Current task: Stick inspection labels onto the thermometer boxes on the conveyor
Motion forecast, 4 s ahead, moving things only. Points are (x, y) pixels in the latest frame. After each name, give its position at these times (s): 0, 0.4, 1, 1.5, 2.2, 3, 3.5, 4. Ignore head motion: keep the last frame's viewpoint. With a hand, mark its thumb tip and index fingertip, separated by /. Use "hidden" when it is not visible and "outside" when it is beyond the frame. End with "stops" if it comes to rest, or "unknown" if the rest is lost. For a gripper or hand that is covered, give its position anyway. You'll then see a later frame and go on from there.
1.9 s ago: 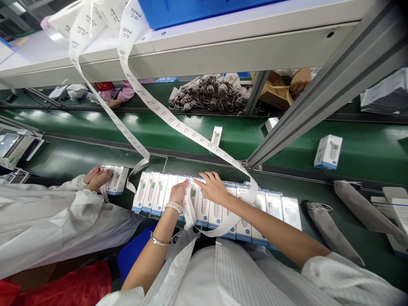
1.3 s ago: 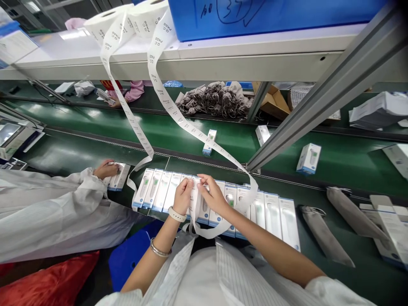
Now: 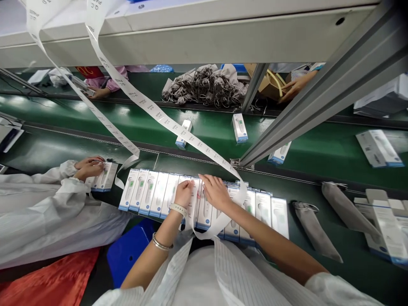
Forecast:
left hand: (196, 180)/(195, 187) (193, 181)/(191, 190) (190, 187)/(192, 194) (202, 187)/(200, 195) (210, 180)/(209, 188) (203, 188)/(206, 195) (207, 197)/(209, 194) (223, 193)/(224, 199)
right hand: (207, 187)/(199, 176) (199, 190)/(195, 178) (198, 189)/(196, 182) (205, 192)/(206, 191) (219, 190)/(212, 180) (217, 184)/(211, 177) (215, 199)/(215, 194) (227, 192)/(226, 199)

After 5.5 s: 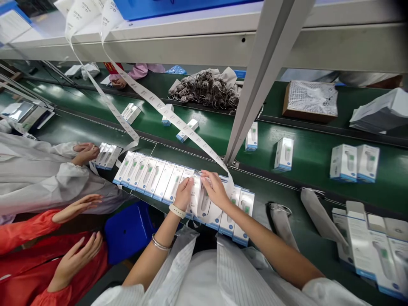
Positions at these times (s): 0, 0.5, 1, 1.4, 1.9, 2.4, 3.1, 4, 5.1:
white QC label strip: (175, 120) (175, 124) (180, 123) (189, 123) (188, 123) (183, 123) (181, 126) (189, 126) (186, 117)
left hand: (194, 179)/(195, 187) (201, 185)/(202, 188) (208, 183)/(208, 190) (210, 181)/(208, 187) (206, 180)/(201, 189) (209, 182)/(206, 191) (214, 182)/(212, 192) (222, 182)/(217, 190) (232, 192)/(230, 189)
right hand: (203, 179)/(200, 174) (206, 186)/(207, 189) (212, 183)/(212, 183) (221, 190)/(215, 175) (210, 190)/(209, 176) (218, 182)/(215, 175) (219, 185)/(220, 191) (231, 197)/(223, 183) (237, 192)/(233, 193)

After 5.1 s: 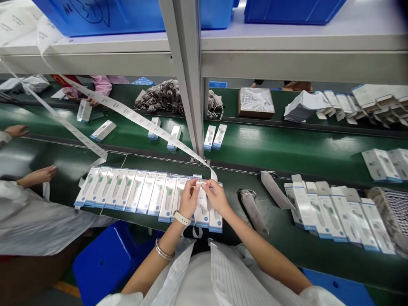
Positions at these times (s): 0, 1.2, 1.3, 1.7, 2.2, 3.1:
white QC label strip: (147, 124) (127, 139) (130, 136) (129, 140) (126, 142) (147, 138)
left hand: (199, 186)/(199, 184) (209, 181)/(206, 187) (208, 181)/(205, 188) (207, 180)/(205, 184) (201, 180)/(198, 187) (220, 185)/(217, 190)
right hand: (204, 185)/(202, 187) (214, 226)/(208, 224) (229, 210)/(221, 208) (216, 186)/(206, 180) (205, 190)/(204, 180) (224, 189)/(223, 191)

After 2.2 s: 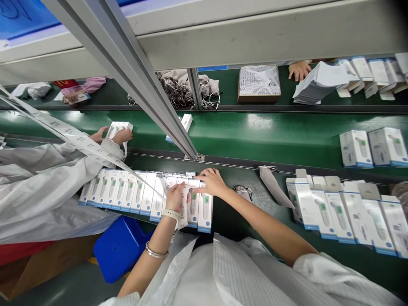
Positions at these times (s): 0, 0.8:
white QC label strip: (99, 150) (118, 145)
left hand: (187, 181)/(185, 188) (204, 188)/(202, 192)
right hand: (193, 191)/(194, 179) (209, 192)/(209, 193)

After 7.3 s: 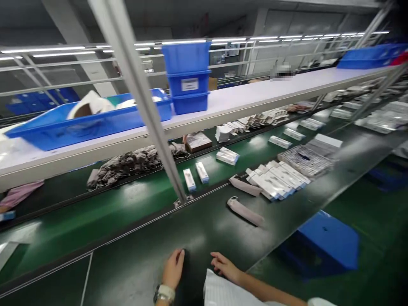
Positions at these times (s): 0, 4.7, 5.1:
white paper leaflet: hidden (367, 202) (336, 197)
left hand: (184, 254)/(186, 256) (392, 205)/(357, 202) (340, 194)/(322, 198)

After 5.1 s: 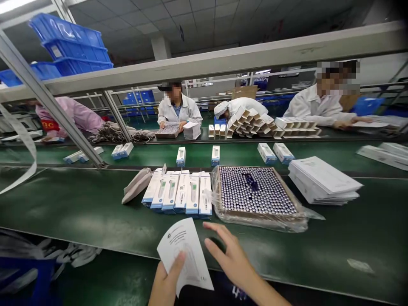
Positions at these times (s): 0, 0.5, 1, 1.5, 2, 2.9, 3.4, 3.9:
white paper leaflet: (185, 255) (135, 198) (102, 225) outside (120, 302) (191, 259) (160, 257) (132, 255)
grey cloth pouch: (135, 190) (135, 190) (113, 202) (105, 253) (136, 248) (186, 222) (192, 247) (199, 276)
left hand: (180, 249)/(175, 242) (132, 196)/(130, 196) (104, 217)/(102, 220) outside outside/(110, 296) (188, 254)/(190, 247) unknown
right hand: (209, 243)/(206, 224) (179, 182)/(175, 183) (183, 205)/(178, 205) (147, 248)/(133, 233) (170, 257)/(162, 224) unknown

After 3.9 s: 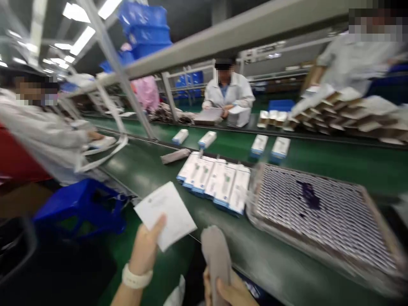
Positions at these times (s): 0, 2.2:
grey cloth pouch: (217, 259) (240, 224)
left hand: (169, 216)/(172, 208) (245, 220)/(243, 216)
right hand: (214, 280)/(206, 278) (259, 252)/(255, 283)

